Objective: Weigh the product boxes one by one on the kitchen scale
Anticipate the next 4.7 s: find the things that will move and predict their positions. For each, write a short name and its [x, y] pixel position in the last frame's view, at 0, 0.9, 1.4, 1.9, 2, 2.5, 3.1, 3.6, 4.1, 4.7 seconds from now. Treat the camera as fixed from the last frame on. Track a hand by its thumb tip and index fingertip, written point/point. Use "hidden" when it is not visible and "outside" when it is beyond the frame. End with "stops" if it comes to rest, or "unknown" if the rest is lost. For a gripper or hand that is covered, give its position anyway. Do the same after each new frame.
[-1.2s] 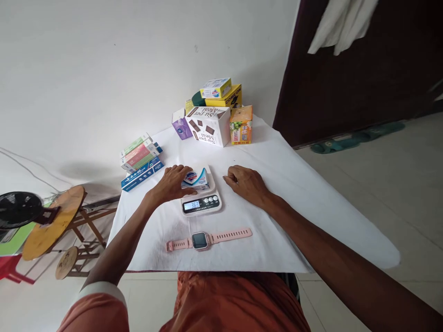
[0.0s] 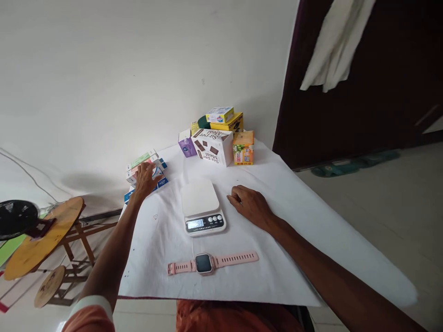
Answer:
small yellow and white box: [220, 114] [228, 113] [199, 148] [199, 197] [198, 196] [182, 200] [136, 188] [140, 185] stops
left hand: [163, 175]/[160, 165] [221, 122]/[228, 109] [195, 161]/[196, 143] [201, 207]/[202, 188] [202, 207]/[199, 183] [185, 209]/[180, 194] [138, 195]/[134, 184] [149, 185]/[135, 172] [219, 154]/[224, 131] [206, 155]/[214, 135]

